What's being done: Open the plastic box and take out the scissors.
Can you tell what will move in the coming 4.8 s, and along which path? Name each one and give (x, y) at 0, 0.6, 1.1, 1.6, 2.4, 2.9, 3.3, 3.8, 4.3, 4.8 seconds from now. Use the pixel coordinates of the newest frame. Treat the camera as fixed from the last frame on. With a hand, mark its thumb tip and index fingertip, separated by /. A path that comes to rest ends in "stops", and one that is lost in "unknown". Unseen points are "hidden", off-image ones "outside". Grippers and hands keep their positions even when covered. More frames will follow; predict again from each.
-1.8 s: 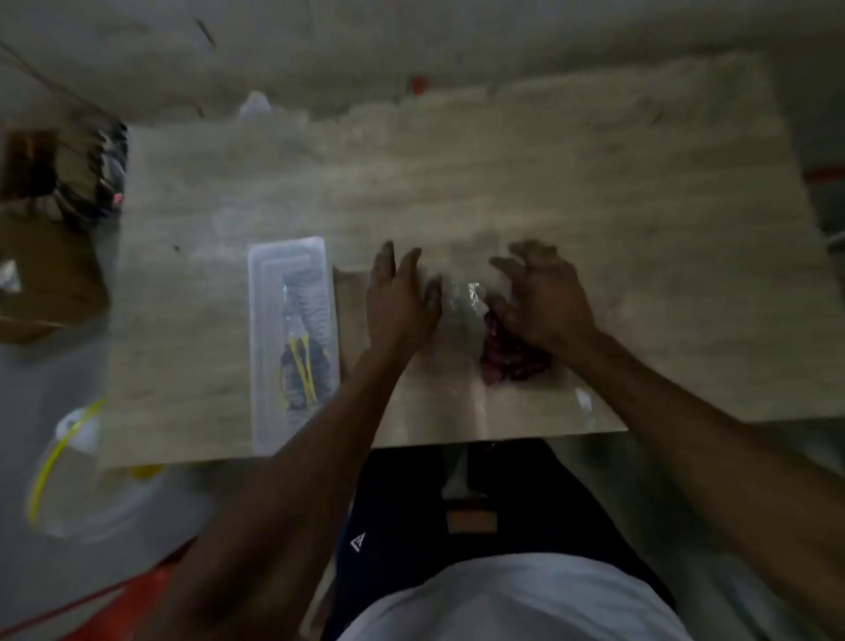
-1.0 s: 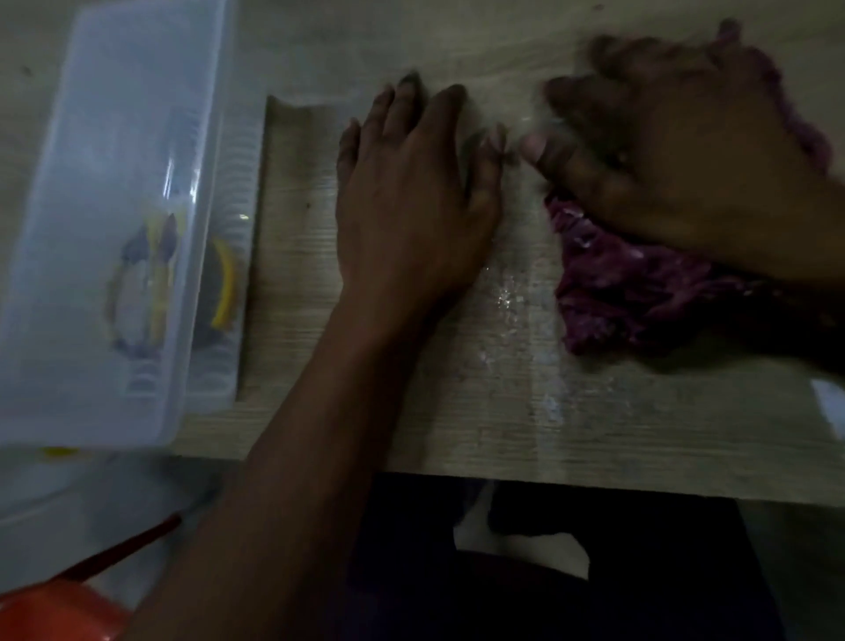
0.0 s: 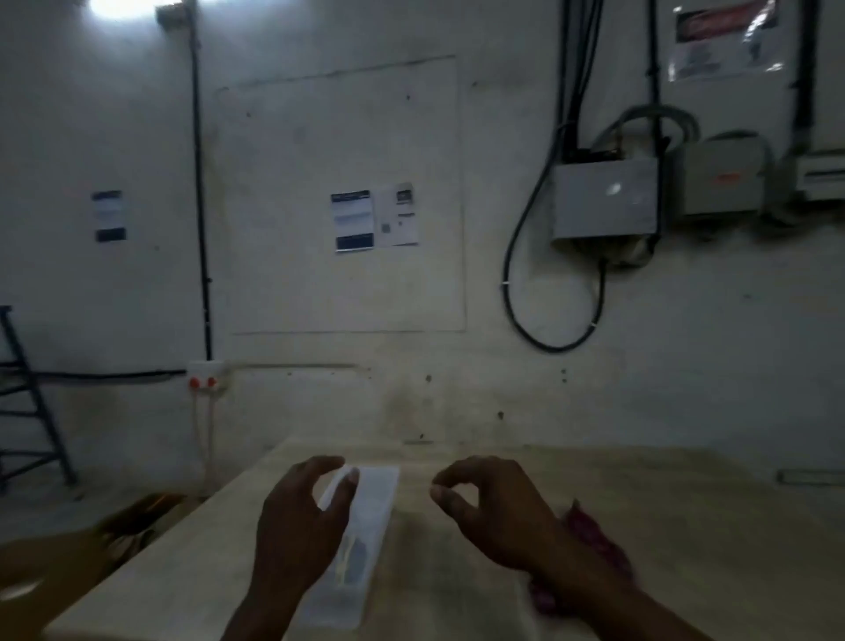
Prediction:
clear plastic lid: (354, 535) (338, 532) (338, 541) (337, 547) (331, 563) (344, 552) (356, 527) (355, 522) (323, 490) (186, 485)
clear plastic box: (351, 562) (332, 555) (329, 568) (331, 564) (348, 574) (345, 586) (348, 573) (350, 565) (349, 558) (341, 568)
left hand: (356, 471)/(346, 465) outside/(278, 627) outside/(299, 633) outside/(302, 625) outside/(301, 635) outside/(304, 602) outside/(303, 610) outside/(300, 611) (343, 632)/(241, 578) (93, 461)/(158, 499)
right hand: (435, 487)/(438, 487) (273, 619)/(330, 584) (252, 634)/(328, 588) (262, 608)/(332, 588) (350, 633)/(356, 573) (353, 502)/(375, 496) (365, 488)/(382, 476) (366, 473)/(381, 451) (370, 417)/(378, 408) (231, 452)/(220, 417)

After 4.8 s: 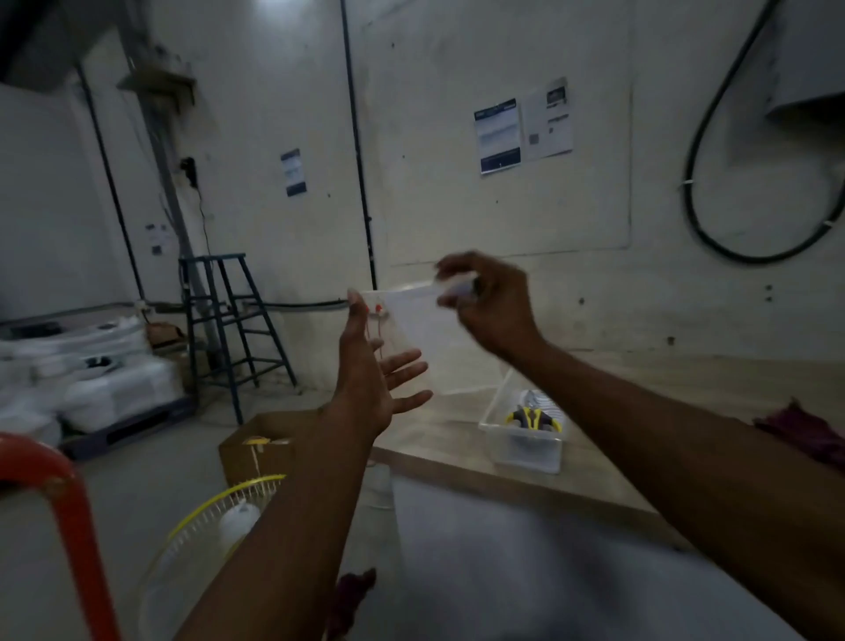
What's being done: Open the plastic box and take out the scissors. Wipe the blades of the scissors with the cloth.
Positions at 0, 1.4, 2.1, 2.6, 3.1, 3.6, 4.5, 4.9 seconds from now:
clear plastic lid: (422, 317) (454, 418) (444, 405) stops
yellow and grey scissors: (532, 418) (532, 418) (530, 420) (522, 422) (527, 375) (637, 329) (763, 327) (770, 342)
left hand: (366, 293)/(396, 337) (479, 383)/(478, 381) (553, 415)/(516, 418) (544, 411)/(504, 406) (525, 346)/(513, 365) (615, 320)/(630, 357) (704, 293)/(686, 299) (624, 262)/(668, 296)
right hand: (446, 303)/(439, 271) (602, 407)/(597, 392) (601, 410)/(595, 396) (604, 408)/(598, 396) (618, 404)/(614, 397) (662, 341)/(643, 377) (811, 374)/(787, 413) (811, 408)/(801, 457)

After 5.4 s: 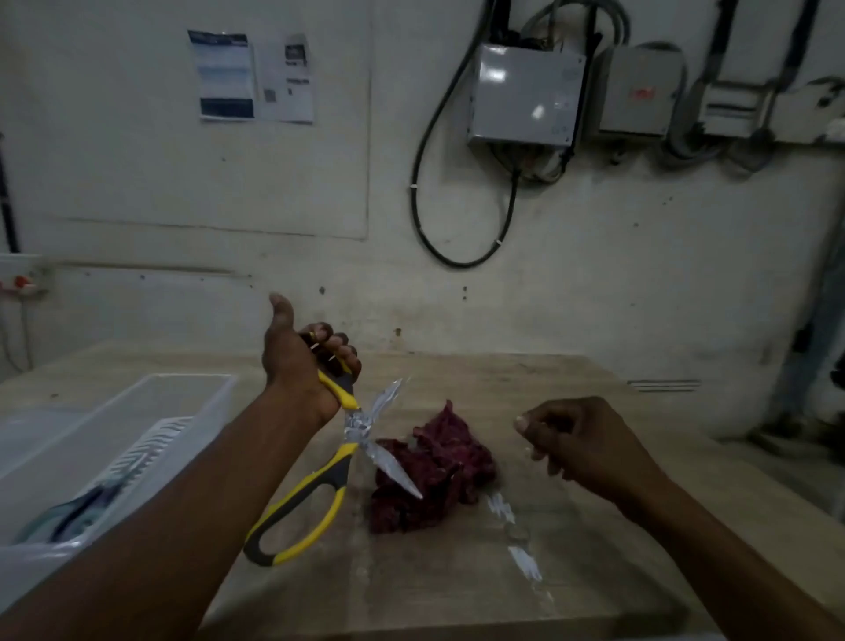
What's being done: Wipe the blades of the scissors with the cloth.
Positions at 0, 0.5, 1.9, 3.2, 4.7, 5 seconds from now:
yellow and grey scissors: (354, 434) (357, 465) (367, 476) stops
maroon cloth: (430, 469) (432, 472) (400, 484) (379, 473) (469, 483) (382, 519)
left hand: (273, 294)/(323, 336) (309, 315)/(341, 367) (333, 333)/(347, 385) (328, 339)/(341, 394) (334, 344)/(338, 399) (335, 344)/(340, 397)
right hand: (517, 418)/(521, 437) (436, 430)/(445, 416) (377, 460)/(366, 447) (381, 482)/(361, 489) (376, 488)/(358, 485) (405, 536)/(388, 530)

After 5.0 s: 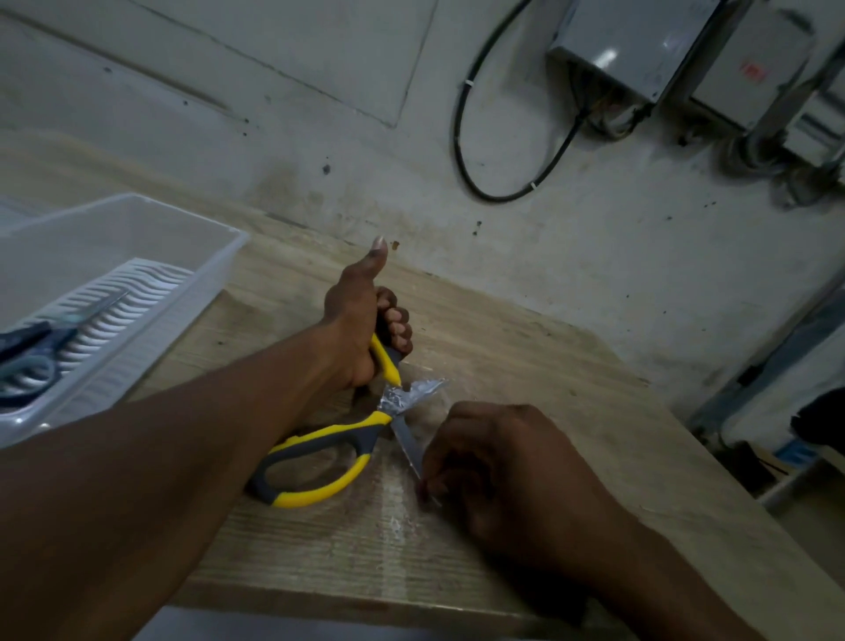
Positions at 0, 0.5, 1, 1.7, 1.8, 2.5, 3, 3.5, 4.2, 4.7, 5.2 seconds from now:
maroon cloth: (456, 486) (452, 493) (464, 488) (580, 485) (447, 433) (473, 494) (467, 460) (499, 542) (551, 457) (544, 455) (474, 515)
left hand: (389, 235)/(381, 303) (386, 236)/(379, 305) (383, 235)/(379, 303) (384, 237)/(376, 306) (382, 238)/(375, 308) (372, 232)/(374, 307) (370, 232)/(376, 307) (365, 231)/(377, 309) (367, 229)/(377, 305) (373, 233)/(378, 308) (382, 235)/(381, 307)
right hand: (446, 496)/(428, 484) (442, 486)/(428, 478) (452, 499)/(439, 493) (418, 439)/(407, 435) (419, 433)/(407, 430) (444, 490)/(428, 494) (432, 463)/(414, 466) (415, 447)/(407, 447) (577, 464)/(581, 460) (597, 441)/(606, 458) (443, 461)/(441, 459)

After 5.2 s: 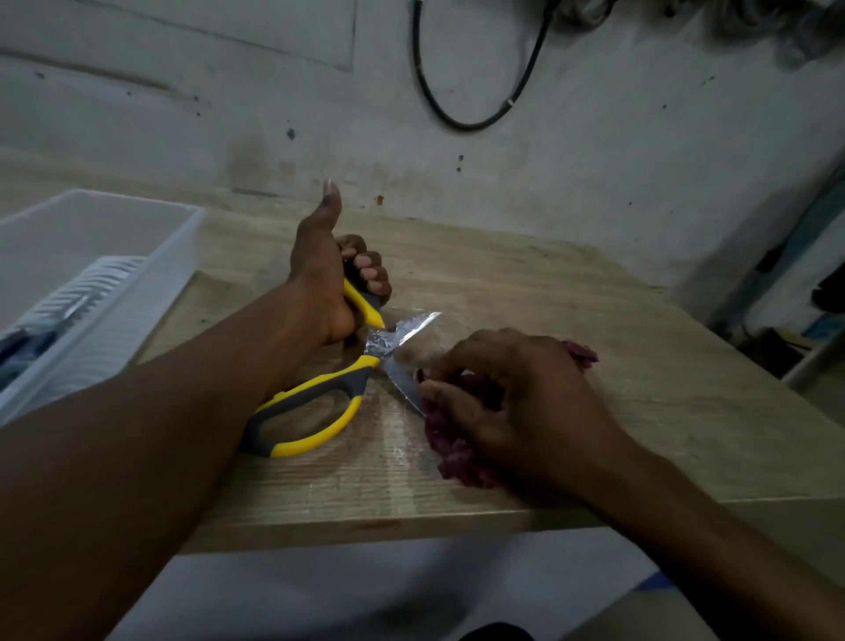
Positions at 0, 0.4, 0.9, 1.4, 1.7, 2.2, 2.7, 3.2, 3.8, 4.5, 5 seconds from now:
maroon cloth: (469, 430) (505, 423) (460, 406) (462, 434) (434, 391) (448, 423) (424, 378) (445, 395) (418, 356) (414, 368) (416, 364)
left hand: (336, 180)/(349, 254) (360, 187)/(361, 257) (378, 207)/(361, 261) (378, 207)/(359, 260) (378, 206)/(358, 260) (376, 202)/(357, 259) (360, 194)/(349, 261) (362, 197)/(352, 263) (362, 190)/(349, 258) (358, 191)/(349, 257) (355, 192)/(345, 260)
right hand: (430, 386)/(431, 386) (469, 428)/(451, 405) (459, 425)/(442, 413) (456, 443)/(442, 435) (435, 411)/(421, 405) (448, 423)/(438, 419) (417, 389)/(405, 383) (441, 397)/(433, 399) (401, 377)/(398, 373) (403, 385)/(394, 370) (384, 388)/(386, 372)

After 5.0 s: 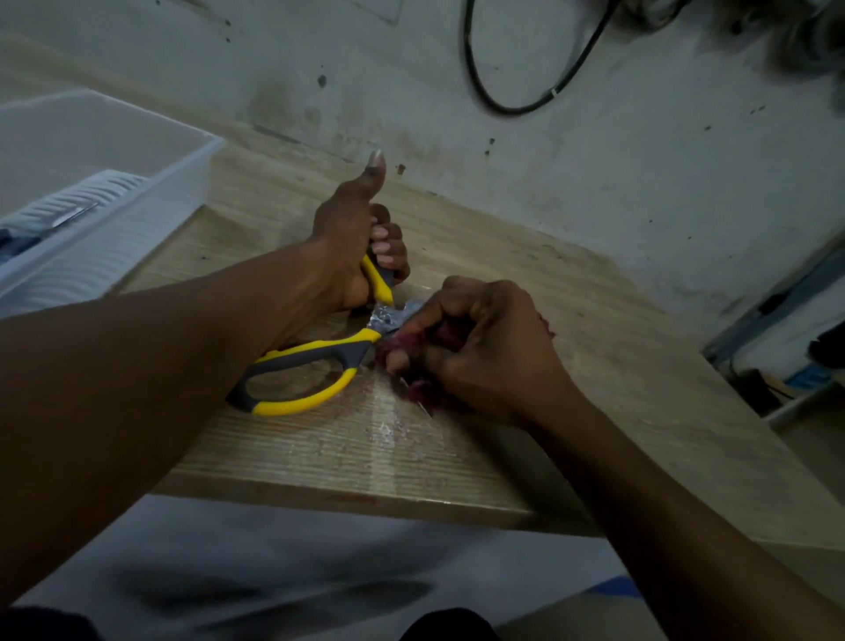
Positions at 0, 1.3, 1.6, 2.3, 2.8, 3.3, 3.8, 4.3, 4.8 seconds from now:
yellow and grey scissors: (379, 321) (397, 328) (394, 325) stops
maroon cloth: (422, 344) (455, 419) (467, 417) (452, 381) (455, 406) (432, 342) (556, 396) (558, 401) (568, 393)
right hand: (385, 363)/(390, 346) (440, 415)/(426, 407) (465, 430)/(449, 424) (450, 398)/(433, 392) (446, 412)/(428, 402) (408, 353)/(392, 341) (535, 351)/(523, 348) (663, 375)/(658, 380) (619, 338)/(630, 356)

